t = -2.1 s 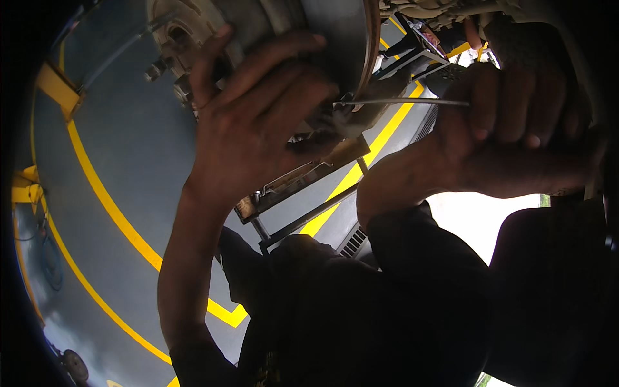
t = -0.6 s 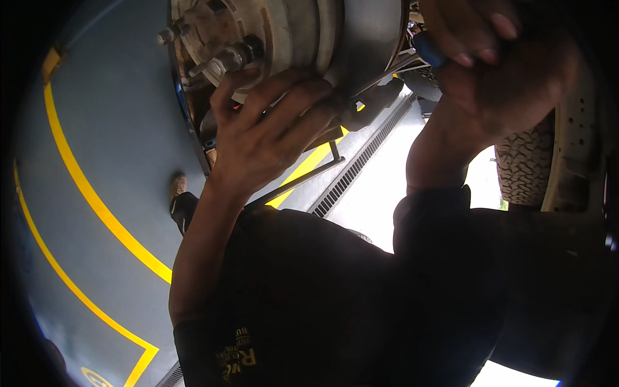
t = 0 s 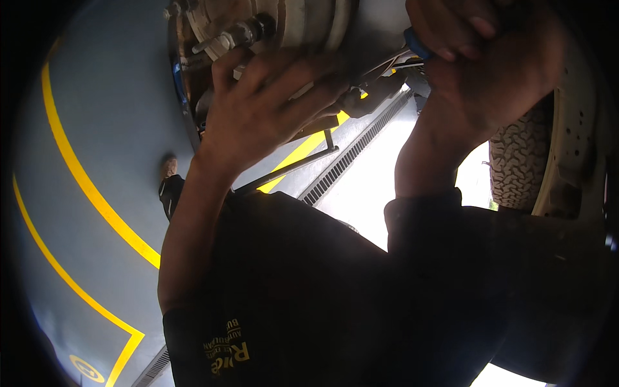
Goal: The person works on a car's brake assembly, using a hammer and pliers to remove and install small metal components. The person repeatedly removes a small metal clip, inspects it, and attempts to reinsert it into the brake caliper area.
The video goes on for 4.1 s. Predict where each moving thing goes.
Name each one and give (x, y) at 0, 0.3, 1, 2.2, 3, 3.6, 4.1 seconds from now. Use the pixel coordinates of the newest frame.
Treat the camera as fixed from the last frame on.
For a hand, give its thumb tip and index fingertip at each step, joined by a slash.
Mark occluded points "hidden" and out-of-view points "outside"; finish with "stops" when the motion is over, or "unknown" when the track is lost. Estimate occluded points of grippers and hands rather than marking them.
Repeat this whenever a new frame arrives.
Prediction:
blue-handled screwdriver: (408, 48) (430, 57) (413, 45) (417, 84) (391, 111) (393, 111) (401, 117)
left hand: (322, 115)/(339, 84) (315, 113)/(341, 83) (316, 76)/(342, 54) (314, 89)/(310, 80) (314, 85)/(327, 77) (329, 88)/(323, 76) (334, 88)/(336, 70)

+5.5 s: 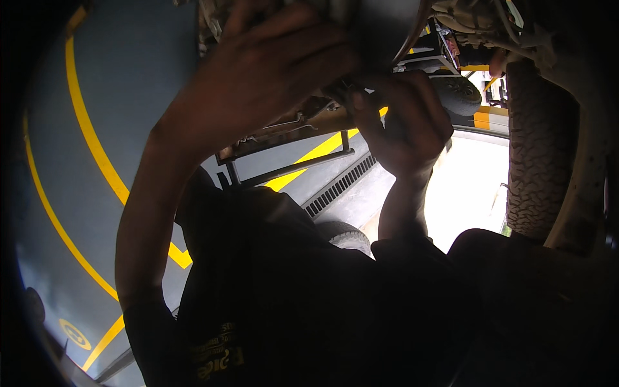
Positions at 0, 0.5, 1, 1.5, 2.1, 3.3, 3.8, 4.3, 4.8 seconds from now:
blue-handled screwdriver: (392, 118) (392, 116) (389, 122) (387, 124) (370, 110) (304, 114) stops
blue and grey long-nose pliers: hidden hidden hidden hidden hidden (265, 152) (247, 142) (250, 141) (247, 183)
left hand: (318, 86)/(344, 64) (325, 84)/(339, 66) (319, 98)/(332, 76) (318, 95)/(333, 71) (304, 68)/(322, 68) (355, 77)/(373, 90) (365, 89)/(378, 94) stops
right hand: (352, 92)/(363, 79) (354, 92)/(363, 81) (347, 101)/(358, 83) (345, 105)/(359, 92) (379, 114)/(368, 107) (259, 159)/(252, 150) (200, 152)/(212, 142) (199, 149)/(209, 145) (243, 196)/(229, 148)

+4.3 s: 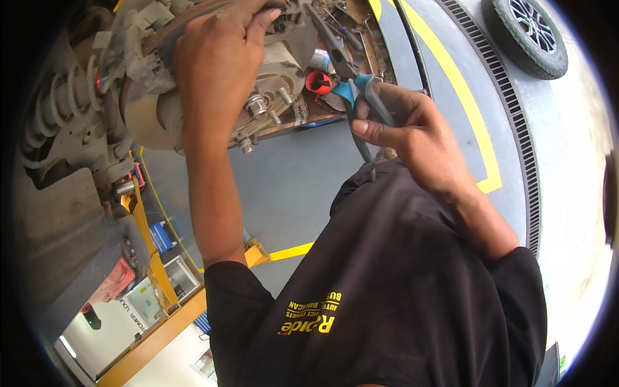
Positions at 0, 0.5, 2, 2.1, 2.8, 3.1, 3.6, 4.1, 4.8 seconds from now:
blue and grey long-nose pliers: (352, 82) (386, 87) (326, 68) (325, 68) (321, 75) (321, 76) (325, 83) (327, 77) (338, 84)
left hand: (275, 6)/outside (276, 8)/outside (276, 5)/outside (276, 6)/outside (279, 11)/(279, 2) (275, 9)/outside (272, 17)/(270, 6) (267, 26)/(268, 8) (274, 25)/(269, 13)
right hand: (354, 126)/(357, 117) (388, 91)/(358, 100) (340, 114)/(327, 105) (338, 114)/(326, 105) (334, 123)/(319, 122) (348, 133)/(321, 115) (375, 141)/(329, 112) (377, 131)/(330, 105) (377, 138)/(340, 109)

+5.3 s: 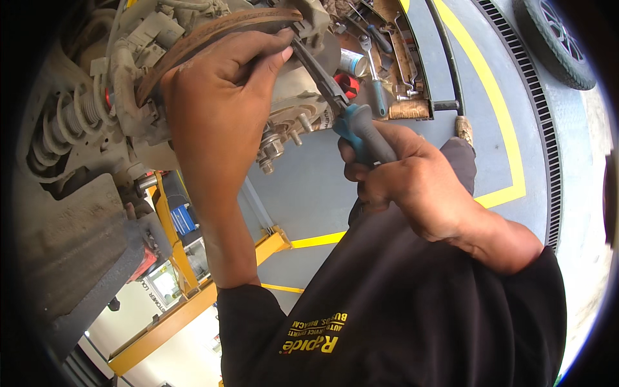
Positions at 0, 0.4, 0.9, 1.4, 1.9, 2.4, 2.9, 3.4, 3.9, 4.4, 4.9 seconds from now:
blue and grey long-nose pliers: (348, 113) (351, 112) (415, 96) (438, 31) (387, 31) (393, 48) stops
small metal brake clip: hidden hidden hidden hidden hidden hidden hidden (427, 186) (442, 170) (416, 134) (381, 94)
left hand: (283, 53)/(279, 37) (284, 53)/(282, 37) (289, 43)/(284, 32) (284, 35)/(283, 18) (266, 47)/(256, 30) (290, 57)/(265, 42) (278, 54)/(246, 44) (429, 189)/(415, 180) (440, 174)/(428, 162) (380, 80)/(372, 71) (384, 106)/(359, 98)
right hand: (370, 197)/(345, 161) (381, 200)/(348, 160) (405, 162)/(402, 124) (439, 53)/(444, 35) (403, 58)/(401, 25) outside (294, 18)/(266, 28) (438, 189)/(427, 175) (451, 169)/(442, 160) (411, 89)/(394, 80) (390, 96)/(384, 84)

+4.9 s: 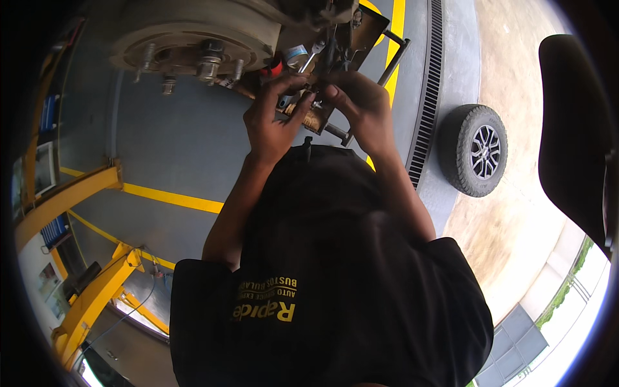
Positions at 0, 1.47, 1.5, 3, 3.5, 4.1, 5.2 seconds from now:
small metal brake clip: (317, 87) hidden hidden (324, 34) (308, 77) (299, 100) outside
left hand: (310, 96)/(300, 77) (288, 30)/(296, 12) (288, 31)/(297, 13) (264, 102)/(262, 93) (315, 85)/(311, 79) (306, 99)/(301, 95) (153, 1)/outside
right hand: (325, 93)/(325, 82) (341, 14)/outside (340, 15)/outside (336, 16)/outside (337, 85)/(334, 76) (334, 87)/(338, 87) (308, 105)/(314, 95)

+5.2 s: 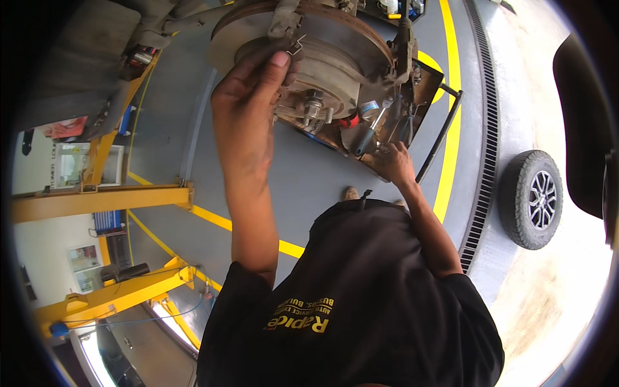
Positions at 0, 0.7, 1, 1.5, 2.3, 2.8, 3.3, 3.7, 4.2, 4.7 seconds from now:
small metal brake clip: (296, 45) (299, 55) (323, 30) (297, 25) (297, 17) (298, 15) (303, 18) (301, 16) (301, 15) (290, 17)
left hand: (281, 56)/(284, 47) (294, 62)/(289, 54) (279, 39)/(268, 23) (303, 35)/(278, 5) (300, 39)/(273, 4) (292, 39)/(269, 9) (288, 36)/(269, 7) (294, 37)/(279, 21) (290, 42)/(279, 29) (277, 36)/(268, 24)
right hand: (380, 156)/(385, 146) (317, 65)/(327, 51) (340, 39)/(345, 22) (319, 23)/(325, 23) (325, 25)/(323, 8) (327, 29)/(327, 12) (335, 33)/(340, 23) (341, 29)/(342, 22) (334, 40)/(334, 32) (329, 44)/(331, 30)

